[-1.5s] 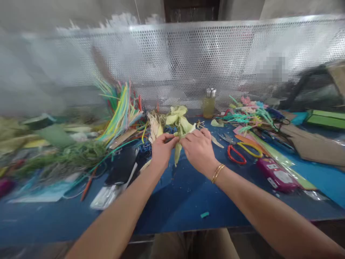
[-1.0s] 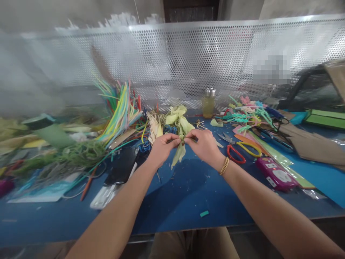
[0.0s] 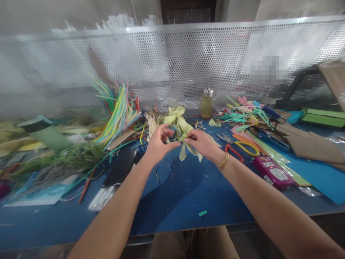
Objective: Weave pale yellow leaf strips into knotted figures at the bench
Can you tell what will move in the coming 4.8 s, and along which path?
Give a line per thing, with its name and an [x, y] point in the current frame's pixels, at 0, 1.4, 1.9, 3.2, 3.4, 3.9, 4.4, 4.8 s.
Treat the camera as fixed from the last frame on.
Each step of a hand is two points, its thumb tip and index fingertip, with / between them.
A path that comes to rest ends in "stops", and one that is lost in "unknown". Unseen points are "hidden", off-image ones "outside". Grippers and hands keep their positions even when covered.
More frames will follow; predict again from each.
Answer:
knotted pale yellow leaf strips: [183, 142] [179, 143] [176, 141] [173, 140] [174, 139] [177, 142] stops
left hand: [180, 142]/[169, 126] [181, 141]/[177, 143] [176, 138]/[173, 141] [174, 136]/[172, 141] [174, 136]/[172, 140] [177, 138]/[178, 143] [177, 137]/[178, 144] [178, 141]/[177, 143]
right hand: [185, 141]/[187, 140] [180, 142]/[184, 141] [186, 136]/[186, 142] [180, 145]/[171, 141] [183, 145]/[177, 136] [181, 141]/[181, 142] [182, 141]/[182, 143] [183, 139]/[182, 137]

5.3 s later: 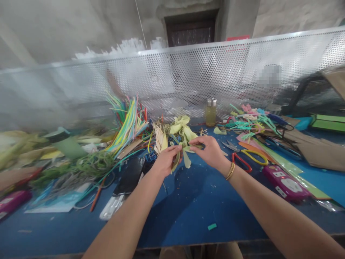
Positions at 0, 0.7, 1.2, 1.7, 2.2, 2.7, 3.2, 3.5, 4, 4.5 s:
knotted pale yellow leaf strips: [183, 149] [176, 145] [185, 146] [187, 147] [186, 148] [184, 149] [183, 150] [182, 150] [183, 149] [184, 152]
left hand: [184, 147]/[182, 149] [178, 143]/[178, 143] [186, 146]/[185, 147] [189, 150]/[186, 148] [187, 149]/[184, 149] stops
right hand: [190, 147]/[190, 145] [185, 155]/[181, 158] [192, 145]/[189, 147] [193, 147]/[194, 151] [191, 146]/[193, 149] [191, 147]/[192, 146] [191, 151]/[181, 145] [187, 154]/[181, 155] [188, 146]/[187, 149] [186, 152]/[190, 159]

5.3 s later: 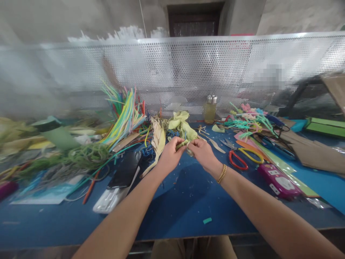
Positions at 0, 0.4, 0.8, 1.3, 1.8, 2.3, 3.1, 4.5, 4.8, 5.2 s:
knotted pale yellow leaf strips: [185, 144] [183, 144] [184, 144] [184, 143] [184, 145] [184, 145] [183, 146] [183, 153] [192, 161] [192, 157]
left hand: [186, 147]/[185, 145] [183, 145]/[181, 144] [184, 144]/[183, 145] [185, 145]/[184, 146] [185, 145]/[184, 145] [185, 145]/[183, 145] [182, 145]/[182, 143] [190, 149]/[189, 154] [195, 157]/[198, 162] [196, 153]/[197, 156]
right hand: [188, 146]/[190, 150] [185, 145]/[185, 149] [187, 145]/[187, 145] [190, 146]/[189, 145] [188, 148]/[189, 147] [188, 147]/[189, 147] [184, 145]/[185, 143] [188, 145]/[189, 147] [198, 134]/[198, 137] [199, 134]/[197, 133]

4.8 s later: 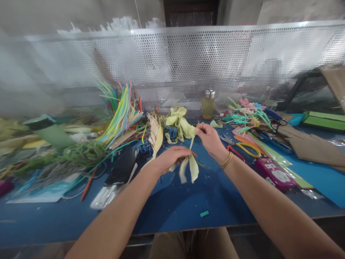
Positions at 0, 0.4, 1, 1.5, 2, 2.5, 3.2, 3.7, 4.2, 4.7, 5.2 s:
knotted pale yellow leaf strips: [189, 156] [190, 152] [181, 147] [183, 148] [179, 144] [178, 144] [176, 146] [186, 151] [192, 158] [178, 139] [174, 141]
left hand: [192, 152]/[195, 157] [193, 148]/[194, 152] [186, 141]/[186, 144] [186, 144]/[182, 146] [181, 138]/[184, 144] [178, 135]/[182, 143] [183, 146]/[178, 144] [189, 146]/[188, 152] [196, 156]/[193, 160] [181, 139]/[180, 134] [178, 138]/[179, 137]
right hand: [195, 130]/[196, 132] [196, 129]/[195, 128] [186, 146]/[195, 152] [191, 138]/[194, 143] [186, 142]/[191, 139] [187, 147]/[186, 145] [191, 145]/[194, 148] [188, 137]/[190, 140] [184, 143]/[186, 146] [178, 147]/[188, 151] [175, 156]/[182, 163]

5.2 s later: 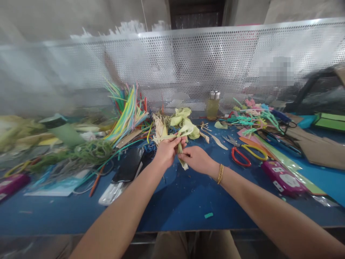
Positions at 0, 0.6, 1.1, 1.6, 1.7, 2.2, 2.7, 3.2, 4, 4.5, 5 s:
knotted pale yellow leaf strips: [179, 141] [178, 141] [178, 141] [187, 146] [188, 147] [190, 149] [185, 149] [192, 153] [187, 145] [186, 145] [184, 146]
left hand: [183, 138]/[184, 137] [181, 138]/[179, 134] [181, 137]/[181, 135] [192, 143]/[193, 145] [193, 144]/[193, 147] [194, 149]/[194, 151] unknown
right hand: [180, 156]/[187, 163] [178, 161]/[186, 167] [177, 164]/[186, 170] [189, 137]/[189, 146] [189, 138]/[190, 145] [192, 135]/[195, 144] [183, 146]/[185, 143] [190, 138]/[194, 142] [191, 138]/[196, 136] [189, 145]/[190, 145] [190, 145]/[191, 148]

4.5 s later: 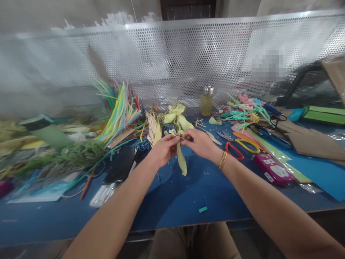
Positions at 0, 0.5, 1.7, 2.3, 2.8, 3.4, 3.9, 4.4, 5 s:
left hand: [183, 138]/[180, 138] [183, 145]/[177, 143] [180, 138]/[176, 137] [179, 138]/[176, 136] [186, 143]/[182, 145] [187, 143]/[182, 147] [187, 140]/[177, 145] [183, 143]/[173, 149] [178, 142]/[179, 139]
right hand: [183, 142]/[184, 141] [183, 142]/[184, 145] [179, 143]/[180, 148] [176, 146]/[179, 151] [181, 138]/[181, 140] [181, 139]/[183, 143] [179, 136]/[184, 139] unknown

